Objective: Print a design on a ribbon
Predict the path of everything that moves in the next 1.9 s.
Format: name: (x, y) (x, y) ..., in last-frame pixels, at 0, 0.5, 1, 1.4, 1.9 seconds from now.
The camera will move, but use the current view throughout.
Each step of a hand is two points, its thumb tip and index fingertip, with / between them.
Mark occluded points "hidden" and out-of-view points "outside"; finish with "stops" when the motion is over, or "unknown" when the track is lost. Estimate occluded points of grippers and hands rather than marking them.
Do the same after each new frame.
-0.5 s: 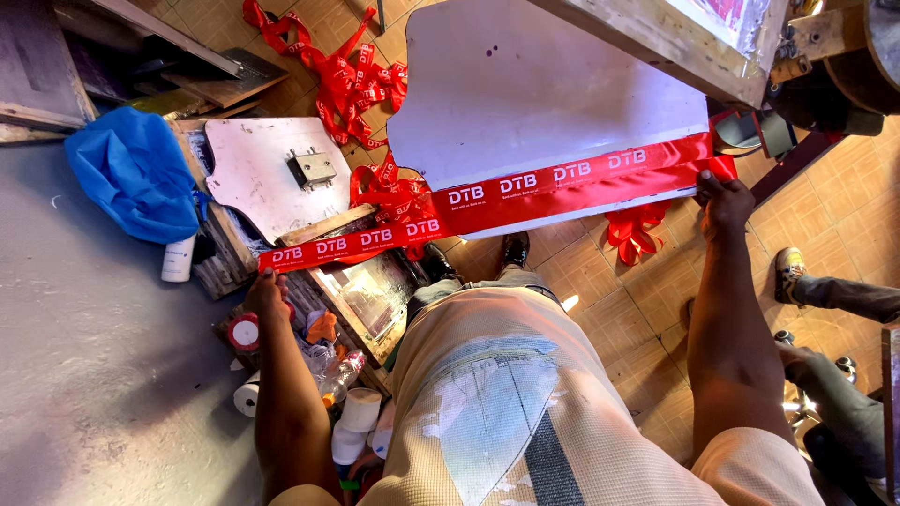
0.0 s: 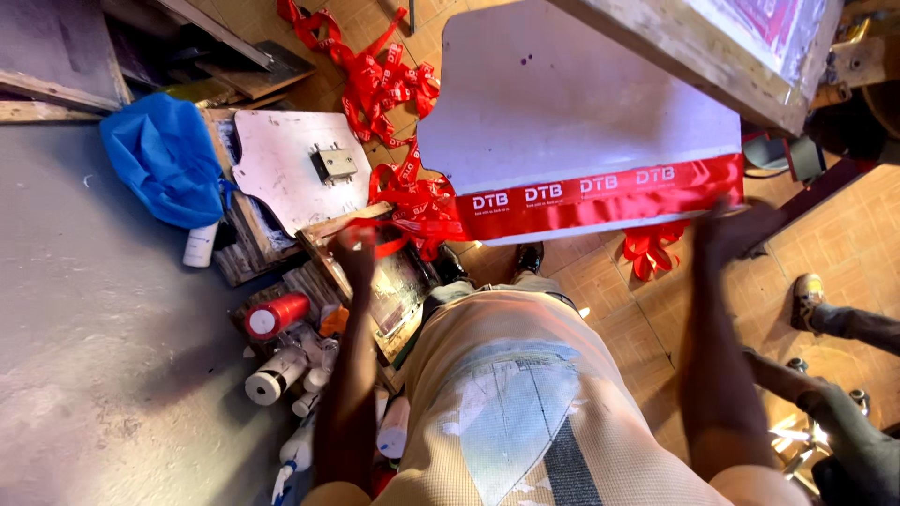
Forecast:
red satin DTB ribbon: (577, 215) (587, 209) (591, 218) stops
left hand: (367, 243)/(370, 229) (508, 248)/(510, 221) (439, 208)/(449, 210) (448, 220)/(451, 220) (462, 221)/(459, 227)
right hand: (721, 195)/(740, 200) (650, 217)/(645, 213) (759, 160)/(729, 183) (750, 157)/(719, 158) (779, 171)/(789, 166)

